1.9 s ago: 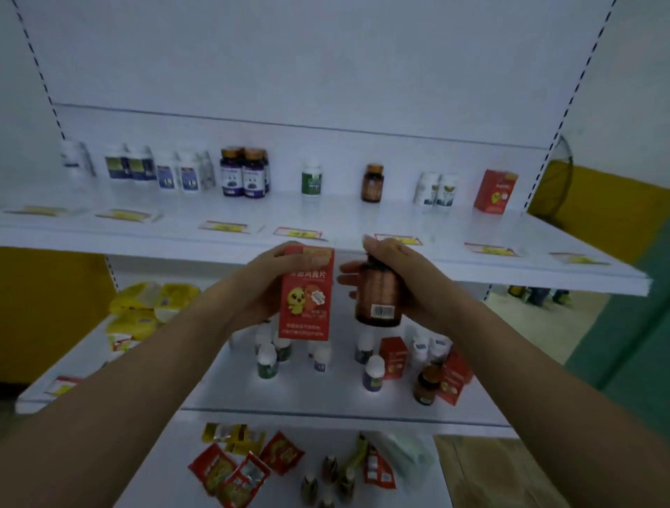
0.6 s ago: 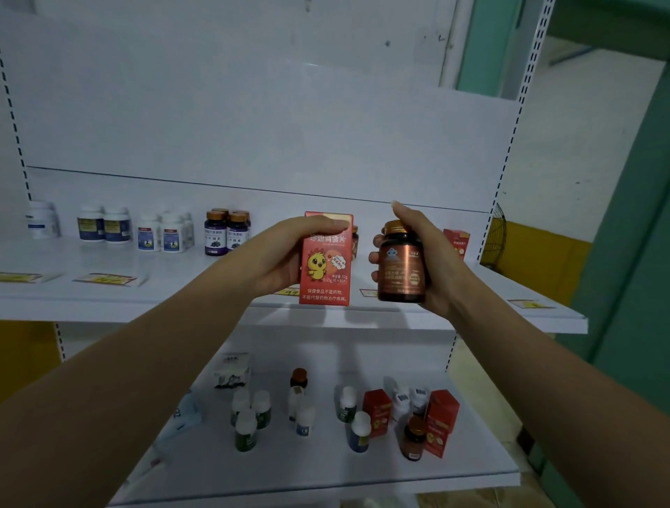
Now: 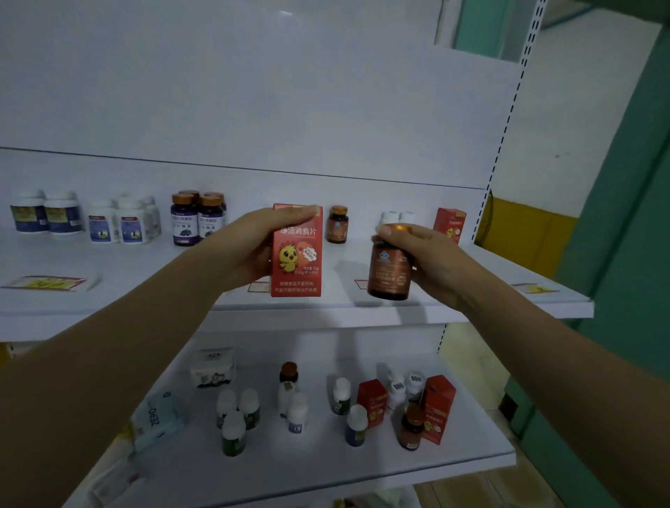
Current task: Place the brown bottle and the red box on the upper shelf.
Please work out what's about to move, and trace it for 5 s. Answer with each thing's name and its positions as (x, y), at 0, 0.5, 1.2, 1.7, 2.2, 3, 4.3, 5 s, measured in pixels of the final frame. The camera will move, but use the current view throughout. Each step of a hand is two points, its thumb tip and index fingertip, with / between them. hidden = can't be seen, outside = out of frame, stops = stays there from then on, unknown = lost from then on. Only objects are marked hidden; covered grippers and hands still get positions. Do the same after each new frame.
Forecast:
red box with yellow chick: (296, 252) (318, 227) (316, 224) (316, 227) (332, 223) (455, 240) (473, 233) (466, 229)
brown bottle with orange cap: (390, 264) (364, 240) (356, 227) stops
left hand: (316, 215)/(319, 224) (338, 200)/(329, 206) (335, 201)/(326, 207) (335, 204)/(326, 208) (353, 206)/(339, 202) (385, 249)/(363, 236) (463, 249)/(442, 236) (456, 248)/(433, 234)
right hand: (379, 231)/(374, 235) (358, 226)/(359, 216) (353, 216)/(357, 211) (352, 217)/(358, 208) (354, 230)/(340, 212) (458, 244)/(457, 230) (478, 235)/(473, 226) (471, 233)/(469, 232)

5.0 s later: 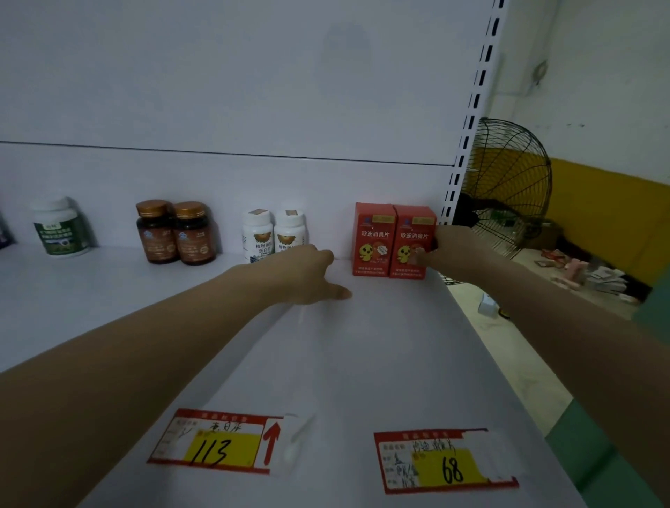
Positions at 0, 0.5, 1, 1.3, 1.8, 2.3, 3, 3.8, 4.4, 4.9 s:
red box with yellow chick: (412, 242) (418, 227) stops
left hand: (352, 289)/(333, 254) (308, 332)/(280, 296) outside outside outside outside outside unknown
right hand: (411, 252)/(417, 249) (405, 278)/(419, 275) outside outside outside outside outside unknown

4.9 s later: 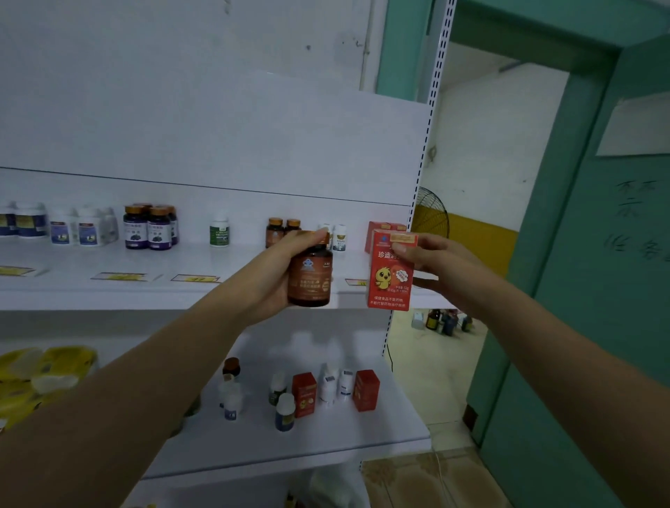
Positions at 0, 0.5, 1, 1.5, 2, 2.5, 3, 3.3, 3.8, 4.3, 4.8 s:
brown bottle with orange cap: (310, 271) (349, 242) (354, 229) (351, 229) (350, 229) (339, 234) (293, 230) (268, 239) stops
red box with yellow chick: (392, 270) (404, 250) (391, 247) (386, 244) stops
left hand: (325, 233)/(332, 237) (360, 218)/(360, 225) (365, 209)/(363, 215) (363, 210)/(360, 220) (362, 211)/(358, 220) (349, 216)/(350, 222) (303, 208)/(302, 215) (278, 225)/(273, 225) (283, 229)/(277, 226) (281, 229)/(275, 229) (267, 251)/(252, 246)
right hand: (393, 248)/(389, 241) (405, 237)/(403, 232) (395, 243)/(393, 235) (387, 239)/(389, 228) (389, 246)/(393, 230) (393, 250)/(394, 241) (351, 245)/(358, 240) (316, 254)/(323, 246) (312, 254)/(317, 246) (312, 255)/(316, 246) (307, 256)/(311, 248)

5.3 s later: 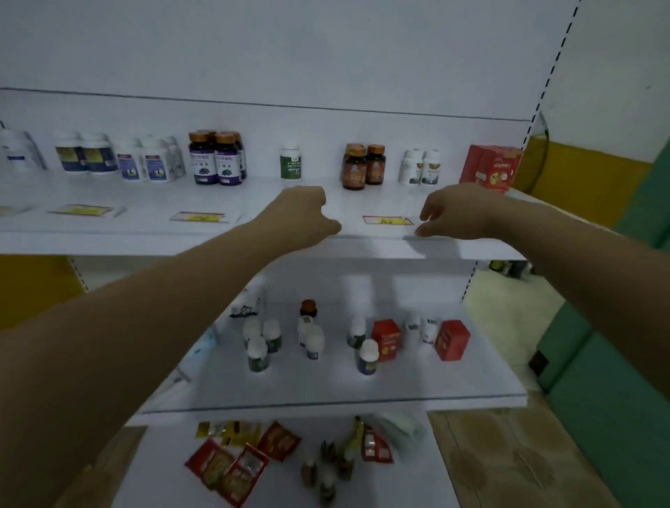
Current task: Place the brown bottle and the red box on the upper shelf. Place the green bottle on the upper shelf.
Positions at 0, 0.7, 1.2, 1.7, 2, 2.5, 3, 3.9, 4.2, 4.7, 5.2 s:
green-label bottle with white cap: (258, 354) (258, 354) (258, 353) (263, 357) (260, 375) (181, 412) (26, 300) (219, 176) (275, 178) (290, 178) (294, 174)
green-label bottle with white cap: (272, 336) (272, 336) (272, 336) (273, 342) (276, 365) (210, 401) (82, 293) (258, 181) (311, 180) (318, 180) (317, 170)
left hand: (342, 218)/(327, 196) (243, 369)/(235, 348) (260, 360)/(246, 340) (262, 349)/(259, 338) (261, 372)/(255, 358) (169, 397)/(177, 382) outside (192, 162)/(206, 140) (278, 173)/(271, 151) (297, 172)/(290, 157) (298, 169)/(290, 155)
right hand: (412, 228)/(421, 218) (312, 359)/(314, 335) (280, 342)/(273, 319) (267, 340)/(267, 327) (269, 364)/(270, 346) (190, 389)/(201, 370) outside/(23, 267) (217, 144)/(219, 142) (292, 153)/(301, 154) (303, 160)/(314, 165) (299, 152)/(317, 149)

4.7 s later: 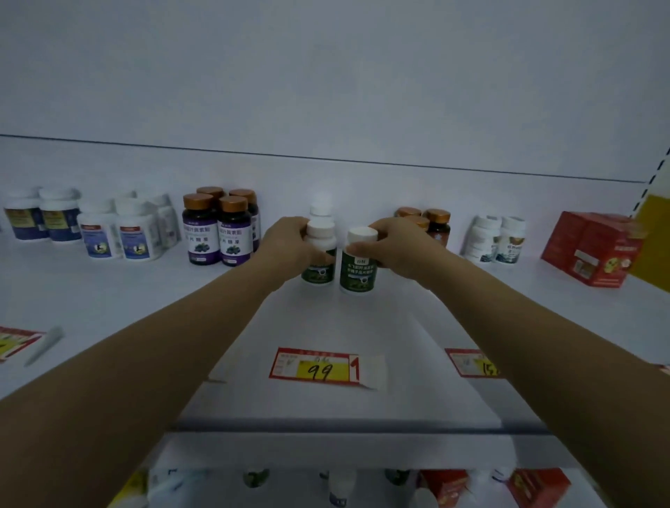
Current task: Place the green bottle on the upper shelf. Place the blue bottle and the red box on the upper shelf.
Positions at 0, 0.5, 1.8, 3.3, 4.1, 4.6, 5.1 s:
green-label bottle with white cap: (359, 259) (349, 235) stops
blue-label bottle with white cap: (423, 500) (423, 500) (423, 500) (423, 500) outside outside outside
red box with yellow chick: (444, 487) (444, 487) (444, 487) (444, 487) (451, 492) outside hidden
left hand: (335, 259)/(323, 232) (333, 247)/(321, 223) (316, 270)/(291, 262) outside outside/(417, 489) outside unknown
right hand: (346, 244)/(359, 248) (335, 222)/(358, 216) (358, 245)/(366, 248) outside (461, 500)/(451, 458) outside unknown

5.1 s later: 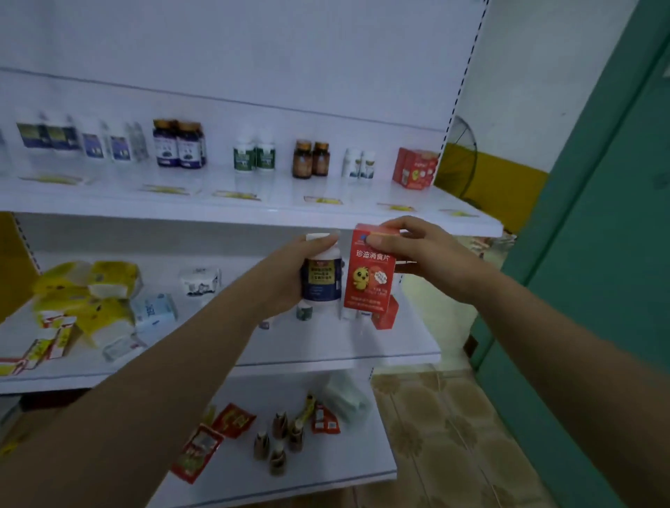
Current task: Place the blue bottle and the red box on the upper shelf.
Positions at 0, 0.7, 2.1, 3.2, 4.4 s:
blue-label bottle with white cap: (321, 268) (385, 198) (405, 165) (381, 167) (108, 139)
red box with yellow chick: (371, 269) (464, 208) (439, 173) (436, 170) hidden
left hand: (344, 237)/(345, 247) (414, 157)/(422, 165) (415, 150)/(411, 155) (393, 156)/(391, 154) (118, 133)/(115, 128)
right hand: (368, 242)/(374, 239) (470, 173)/(470, 164) (439, 168)/(439, 157) (434, 169)/(434, 144) (191, 153)/(199, 147)

